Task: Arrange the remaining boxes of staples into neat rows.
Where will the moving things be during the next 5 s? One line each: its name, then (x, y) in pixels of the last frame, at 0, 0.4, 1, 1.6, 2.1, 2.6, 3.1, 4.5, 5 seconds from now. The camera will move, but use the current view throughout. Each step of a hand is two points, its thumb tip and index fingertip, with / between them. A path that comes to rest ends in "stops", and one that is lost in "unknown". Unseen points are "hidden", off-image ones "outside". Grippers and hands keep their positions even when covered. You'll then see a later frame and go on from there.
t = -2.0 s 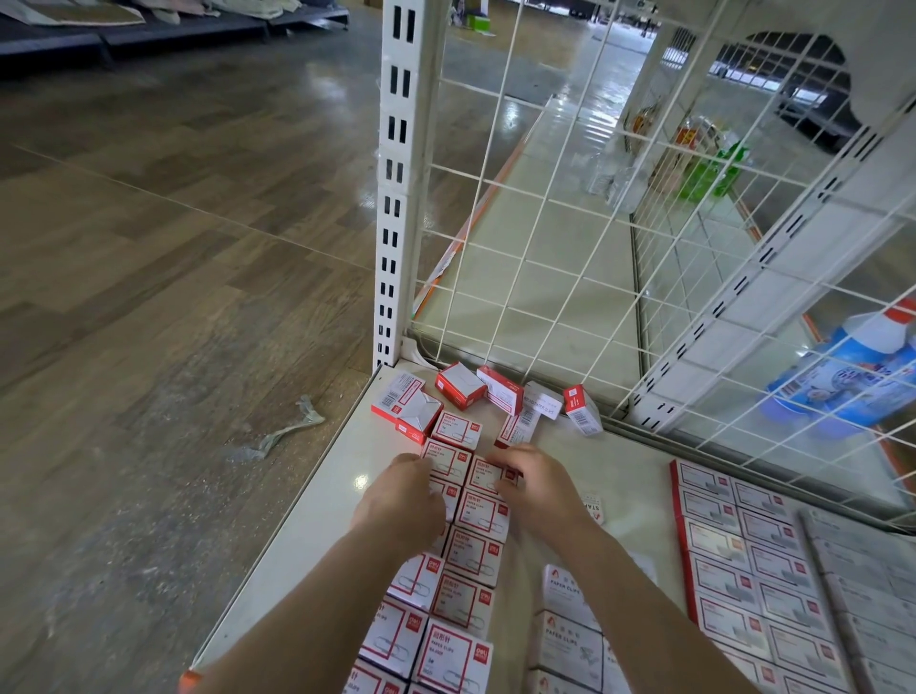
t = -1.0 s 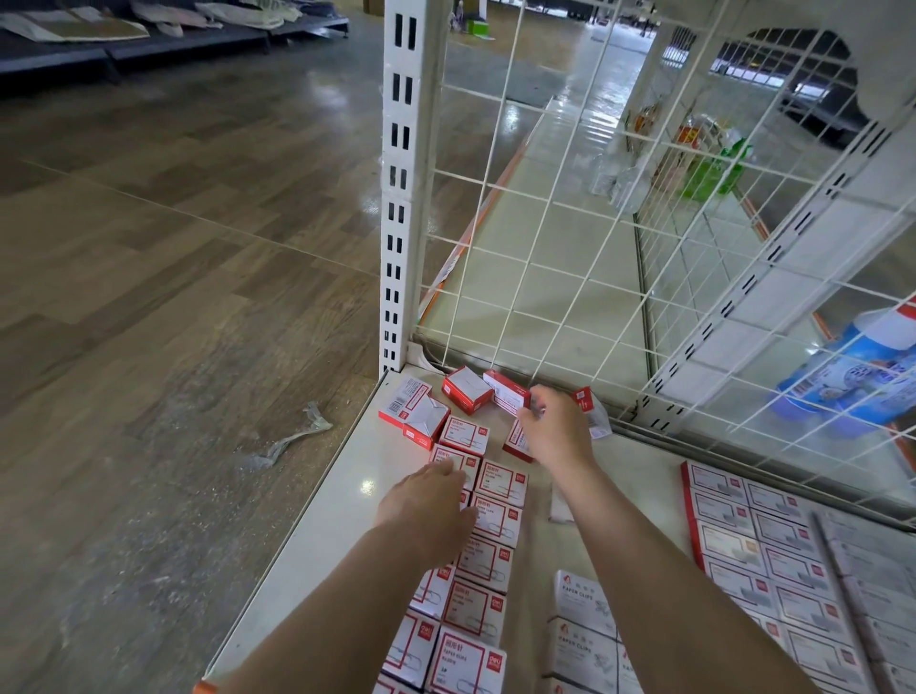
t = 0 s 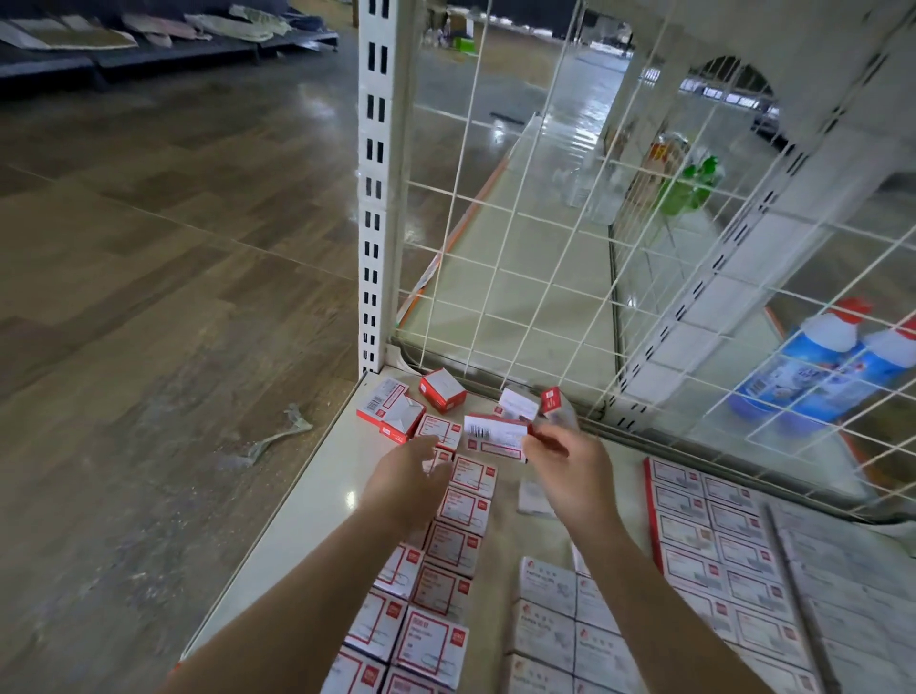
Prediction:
flat red and white staple box: (495, 435) (499, 486) (508, 524) (494, 537) (506, 540) (522, 515) (517, 512) (688, 648) outside
left hand: (452, 453)/(444, 427) (468, 484)/(471, 485) (475, 503)/(477, 506) (467, 514)/(465, 532) (472, 520)/(484, 506) (496, 538)/(496, 538) (481, 517)/(493, 510) (605, 594)/(604, 556) (663, 671)/(657, 619)
right hand: (525, 440)/(524, 422) (533, 484)/(526, 473) (532, 512)/(516, 531) (510, 552)/(502, 528) (532, 519)/(527, 491) (530, 517)/(535, 469) (529, 512)/(545, 494) (711, 670)/(699, 610) outside

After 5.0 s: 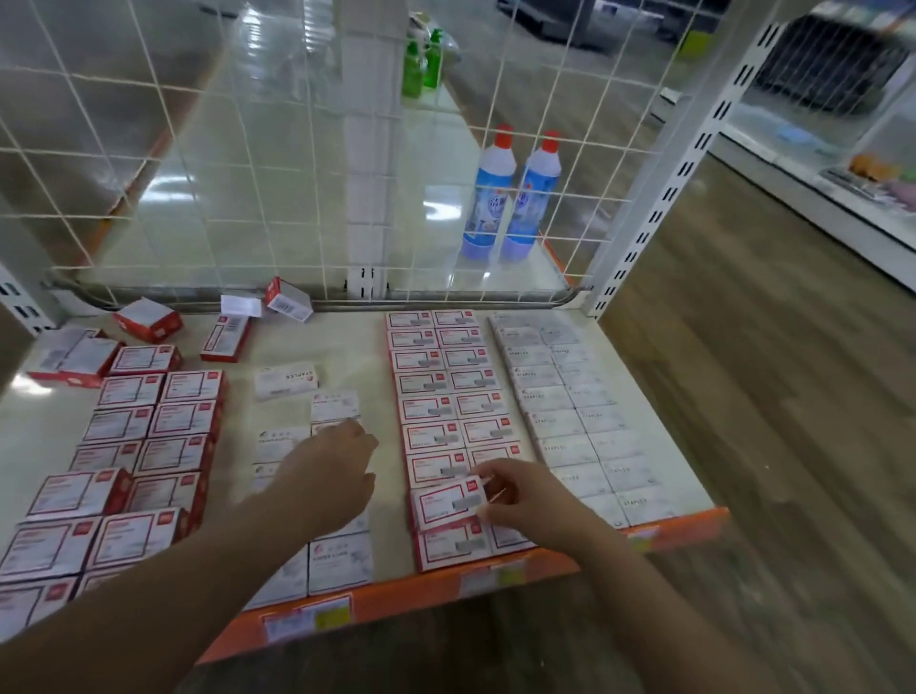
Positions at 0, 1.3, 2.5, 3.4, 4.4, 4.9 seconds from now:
flat red and white staple box: (449, 501) (456, 538) stops
left hand: (379, 458)/(381, 426) (370, 466)/(367, 445) (367, 470)/(365, 447) (369, 470)/(368, 442) (200, 440)/(199, 448) (190, 420)/(196, 419)
right hand: (473, 508)/(462, 472) (462, 548)/(447, 507) (461, 550)/(449, 509) (461, 550)/(449, 509) (319, 390)/(319, 367) (298, 380)/(300, 344)

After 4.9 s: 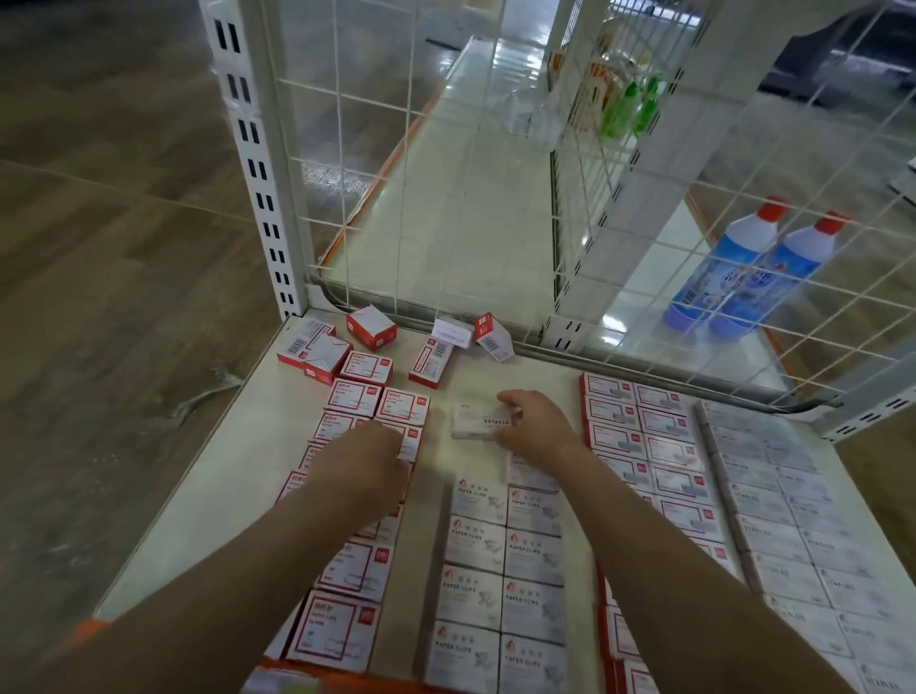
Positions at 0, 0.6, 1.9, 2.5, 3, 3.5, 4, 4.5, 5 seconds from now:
white staple box: (481, 421) (490, 434) (492, 456) (489, 461) (601, 498) (789, 533) (820, 461) (802, 431) (774, 426)
left hand: (404, 447)/(402, 443) (433, 424)/(437, 427) (461, 462)/(466, 451) (453, 459)/(454, 443) (511, 498)/(519, 482) (683, 543)/(662, 496) (725, 524)/(700, 473) (710, 501)/(680, 451) (705, 505)/(673, 462)
right hand: (494, 427)/(498, 387) (500, 442)/(503, 402) (514, 471)/(516, 419) (517, 487)/(512, 436) (632, 534)/(629, 481) (825, 567)/(817, 521) (846, 491)/(843, 454) (828, 451)/(828, 421) (796, 436)/(791, 415)

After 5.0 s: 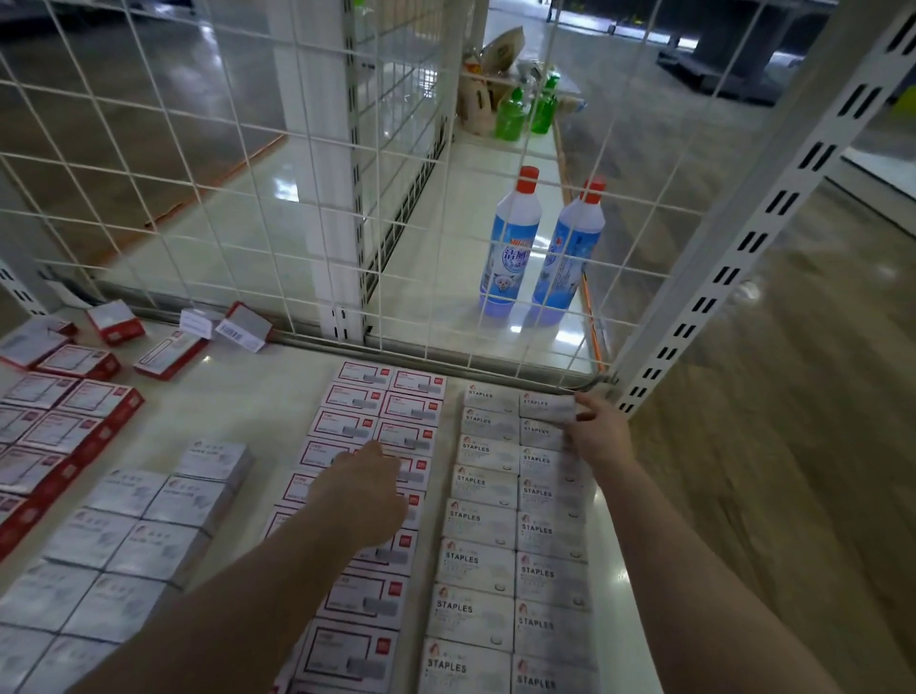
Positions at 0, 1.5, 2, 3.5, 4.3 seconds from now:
left hand: (409, 489)/(403, 446) (412, 493)/(405, 442) (401, 490)/(400, 456) (39, 428)/(63, 423) (66, 427)/(84, 420)
right hand: (564, 416)/(570, 395) (472, 404)/(462, 381) (480, 416)/(473, 385) (211, 375)/(231, 351) (214, 330)/(238, 304)

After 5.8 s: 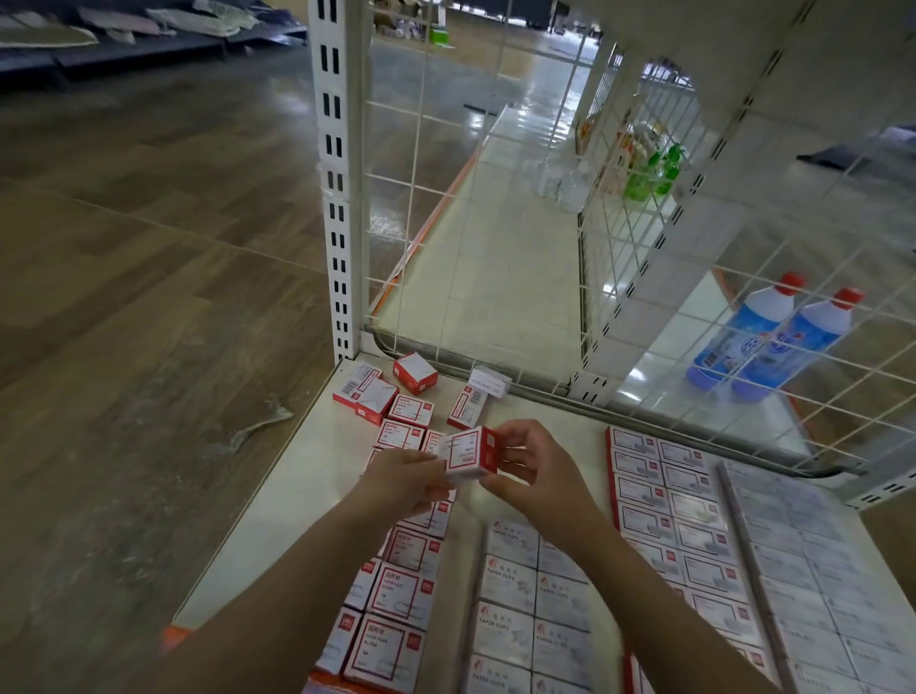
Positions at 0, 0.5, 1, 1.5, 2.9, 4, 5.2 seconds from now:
small red and white box: (471, 452) (477, 494) (495, 453) (478, 461) (464, 406) (453, 416) (446, 416)
left hand: (442, 462)/(456, 474) (463, 469)/(474, 473) (467, 474)/(472, 468) (456, 462)/(459, 451) (409, 443)/(401, 416) (413, 441)/(406, 414) (382, 446)/(376, 415)
right hand: (469, 473)/(488, 434) (488, 479)/(480, 454) (501, 455)/(503, 421) (482, 479)/(490, 441) (470, 410)/(478, 399) (461, 427)/(464, 406) (442, 417)/(441, 394)

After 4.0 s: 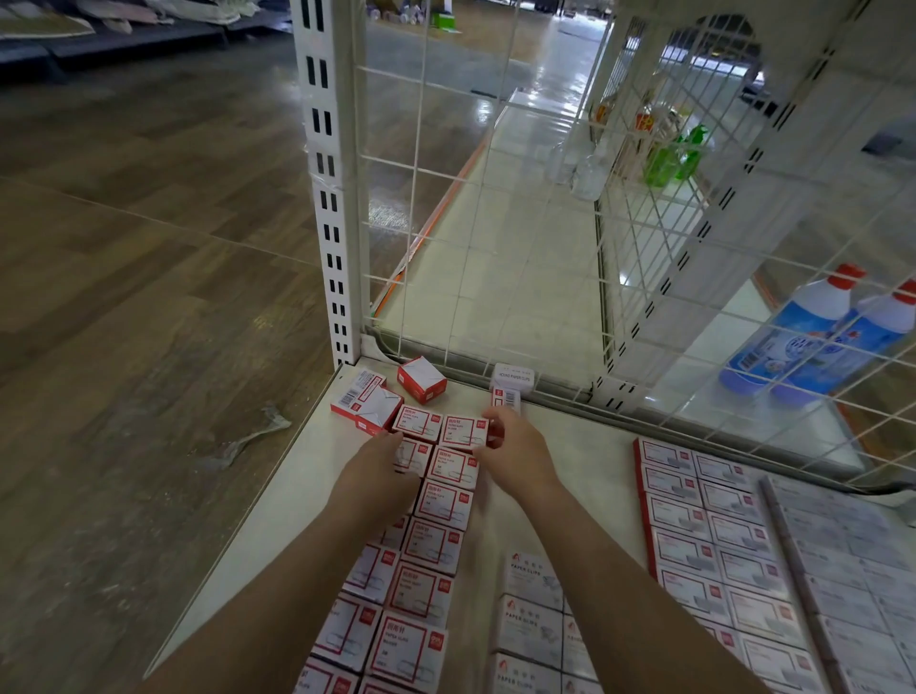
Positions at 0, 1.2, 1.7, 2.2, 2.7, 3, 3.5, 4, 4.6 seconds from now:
small red and white box: (376, 411) (376, 411) (376, 411) (378, 411) (391, 423) (407, 477) (447, 511) (443, 498) (446, 513)
left hand: (420, 462)/(411, 429) (384, 468)/(378, 431) (304, 477)/(294, 467) (312, 479)/(303, 458) (326, 465)/(319, 450) (379, 459)/(382, 453) (427, 497)/(437, 479) (422, 468)/(433, 502) (431, 491)/(440, 486)
right hand: (474, 442)/(476, 418) (452, 432)/(450, 405) (376, 434)/(391, 386) (372, 420)/(388, 373) (385, 436)/(401, 385) (404, 499)/(411, 432) (466, 494)/(459, 464) (446, 503)/(444, 474) (473, 489)/(462, 467)

